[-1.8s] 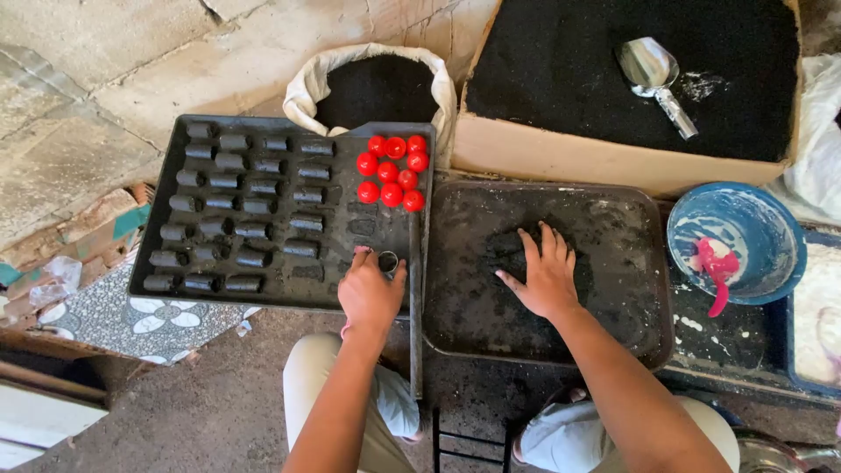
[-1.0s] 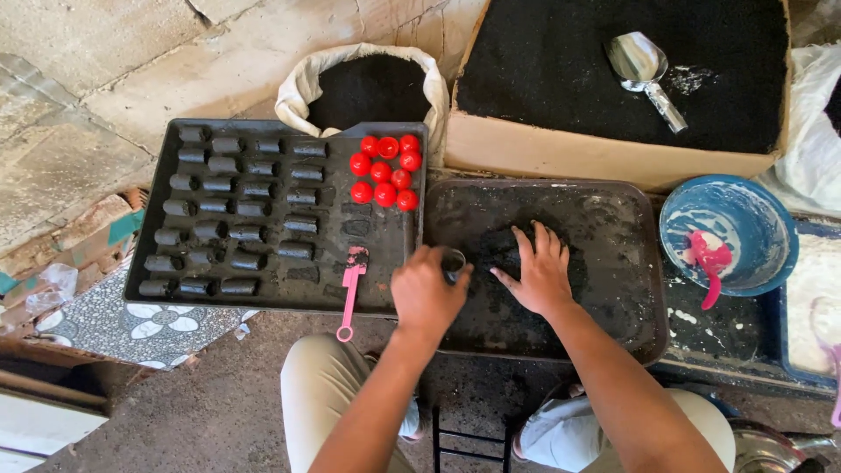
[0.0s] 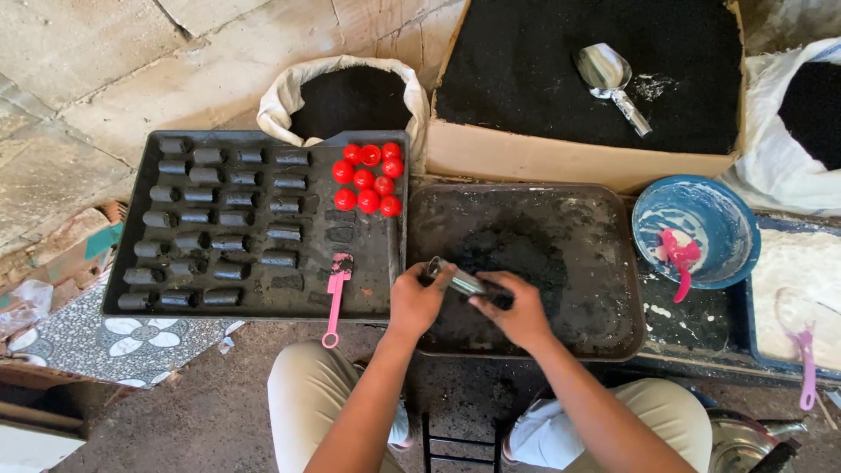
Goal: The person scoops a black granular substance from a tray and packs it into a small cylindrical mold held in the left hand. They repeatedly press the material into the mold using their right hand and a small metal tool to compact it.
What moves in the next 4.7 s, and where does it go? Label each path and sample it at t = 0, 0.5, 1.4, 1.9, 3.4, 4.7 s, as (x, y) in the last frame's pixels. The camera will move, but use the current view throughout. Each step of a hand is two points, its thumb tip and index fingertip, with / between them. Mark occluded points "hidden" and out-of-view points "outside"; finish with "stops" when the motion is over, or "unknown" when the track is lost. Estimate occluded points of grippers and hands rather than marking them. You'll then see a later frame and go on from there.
left hand: (455, 264)/(436, 269) (455, 300)/(448, 260) (453, 311)/(438, 276) (469, 295)/(453, 274) (469, 293)/(451, 275) (357, 299)/(335, 300)
right hand: (471, 302)/(478, 277) (463, 287)/(464, 259) (453, 297)/(452, 269) (529, 260)/(538, 236) (501, 241)/(498, 230) (447, 295)/(448, 269)

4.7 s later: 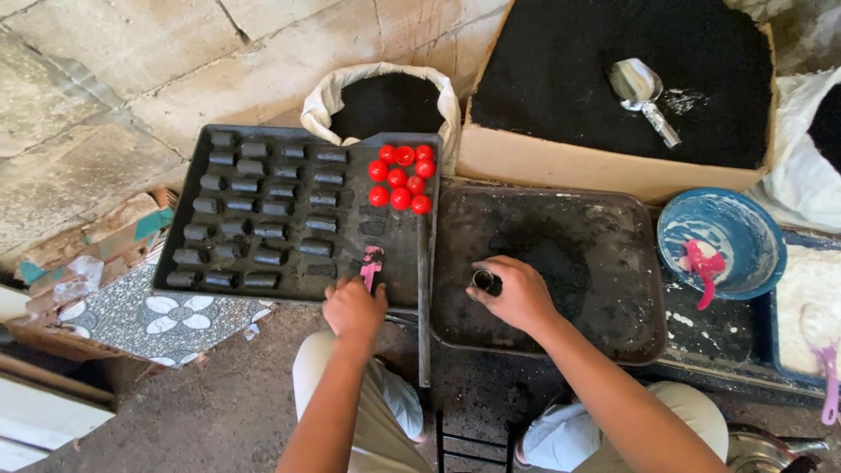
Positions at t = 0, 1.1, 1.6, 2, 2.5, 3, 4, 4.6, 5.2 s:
small pink measuring spoon with ring handle: (368, 279) (412, 245) (401, 256) (409, 257) stops
left hand: (383, 291)/(362, 291) (421, 255)/(401, 265) (407, 265)/(394, 273) (412, 273)/(404, 271) (467, 300)/(460, 256) (493, 291)/(475, 271) stops
right hand: (472, 289)/(474, 265) (478, 270)/(482, 256) (484, 267)/(487, 256) (481, 267)/(484, 257) (505, 259)/(506, 251) (500, 255)/(501, 236) (505, 260)/(503, 257) (489, 272)/(485, 259) (481, 283)/(477, 268)

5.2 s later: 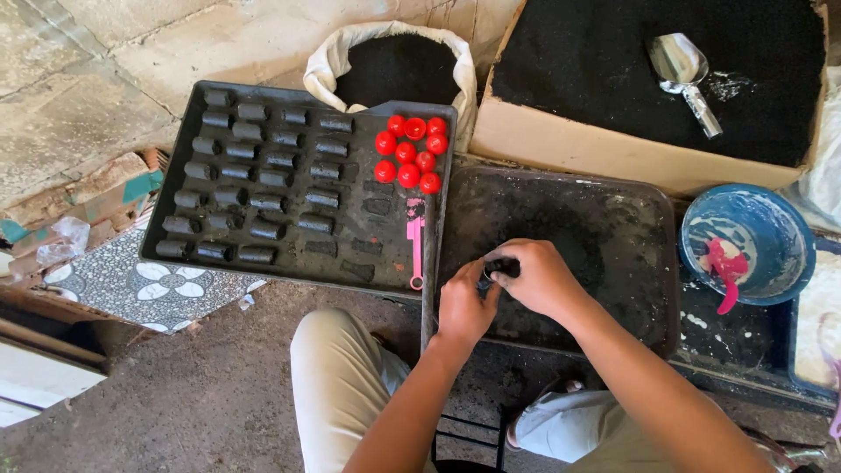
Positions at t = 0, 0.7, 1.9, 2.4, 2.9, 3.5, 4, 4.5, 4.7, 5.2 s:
right hand: (494, 273)/(490, 257) (496, 278)/(492, 265) (541, 254)/(541, 242) (541, 241)/(538, 231) (520, 250)/(519, 238) (505, 275)/(493, 258) (499, 272)/(489, 253) (547, 265)/(547, 240) (543, 259)/(543, 240) (552, 240)/(552, 230)

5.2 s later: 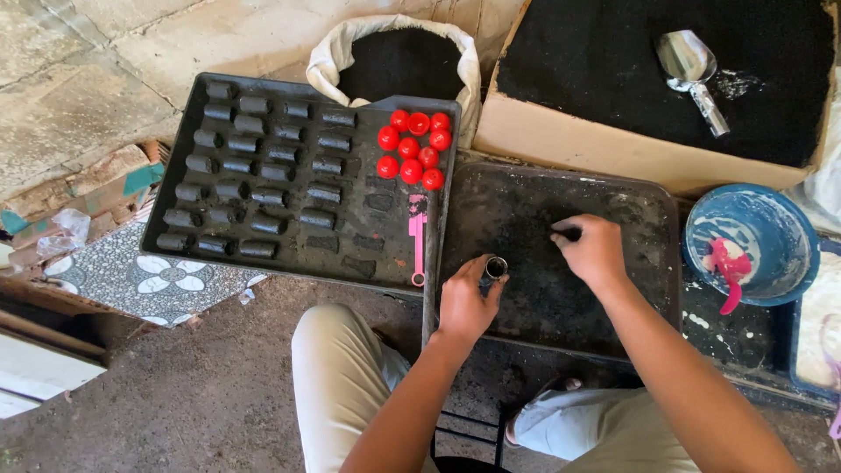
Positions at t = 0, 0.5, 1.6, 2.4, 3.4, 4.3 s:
right hand: (554, 238)/(555, 228) (501, 271)/(494, 252) (518, 248)/(511, 227) (524, 236)/(522, 226) (517, 278)/(517, 253) (538, 243)/(537, 247)

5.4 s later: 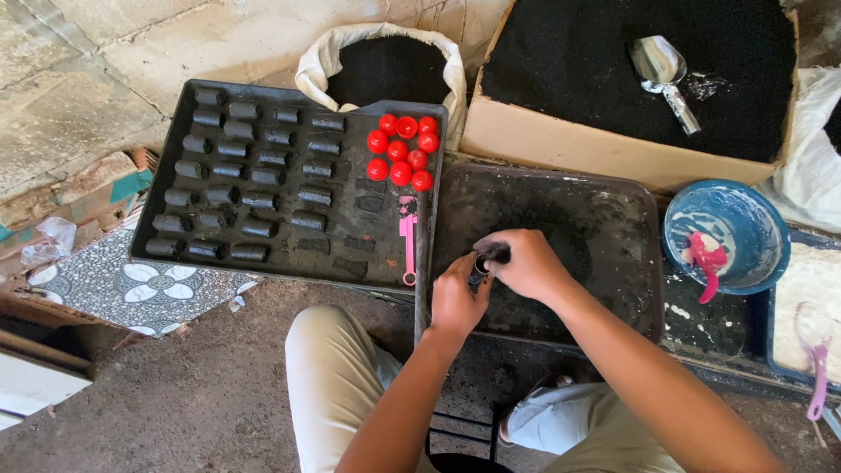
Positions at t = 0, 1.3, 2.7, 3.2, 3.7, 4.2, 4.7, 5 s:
right hand: (486, 264)/(480, 249) (508, 257)/(513, 262) (491, 265)/(488, 250) (482, 262)/(478, 251) (514, 274)/(521, 245) (509, 271)/(516, 278) (515, 251)/(514, 246) (491, 250)/(486, 242)

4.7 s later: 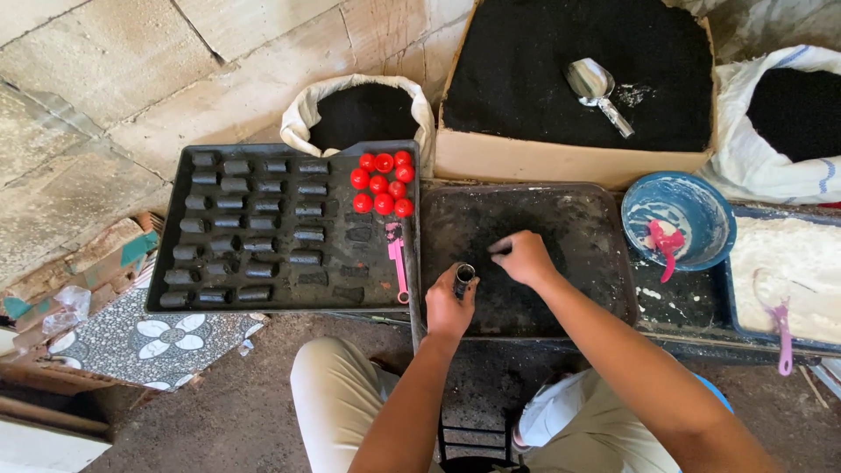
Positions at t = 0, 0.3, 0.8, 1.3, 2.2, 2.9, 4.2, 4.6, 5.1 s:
right hand: (494, 258)/(493, 254) (469, 260)/(464, 253) (470, 263)/(459, 256) (480, 258)/(465, 256) (508, 306)/(506, 297) (483, 265)/(482, 255) (481, 290)/(472, 282) (527, 239)/(527, 223) (520, 257)/(530, 240)

